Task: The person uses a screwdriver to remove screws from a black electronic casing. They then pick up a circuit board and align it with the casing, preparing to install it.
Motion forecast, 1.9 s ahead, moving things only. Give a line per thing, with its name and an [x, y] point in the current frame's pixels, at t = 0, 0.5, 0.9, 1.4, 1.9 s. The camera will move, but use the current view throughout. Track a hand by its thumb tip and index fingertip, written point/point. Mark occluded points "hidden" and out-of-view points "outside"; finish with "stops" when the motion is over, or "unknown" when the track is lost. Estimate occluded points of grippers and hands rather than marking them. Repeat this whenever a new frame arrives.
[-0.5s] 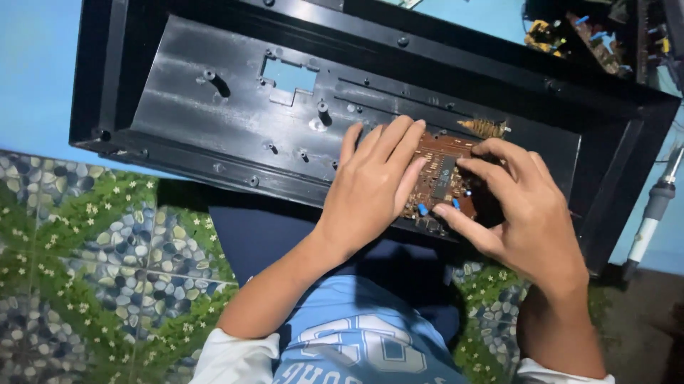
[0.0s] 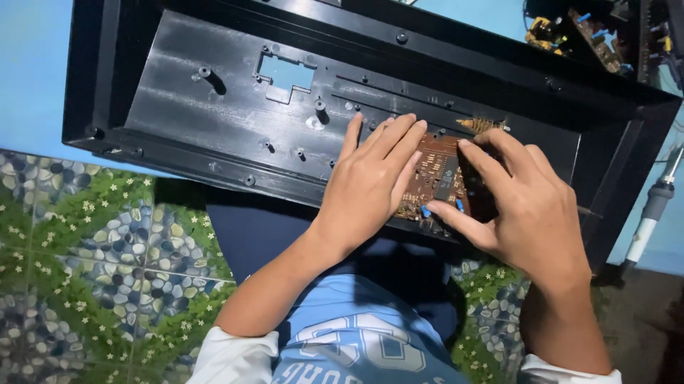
right hand: [437, 198]/[471, 141] [424, 225]/[458, 135] [452, 242]/[500, 134] [490, 241]/[538, 179] [483, 244]/[539, 174]

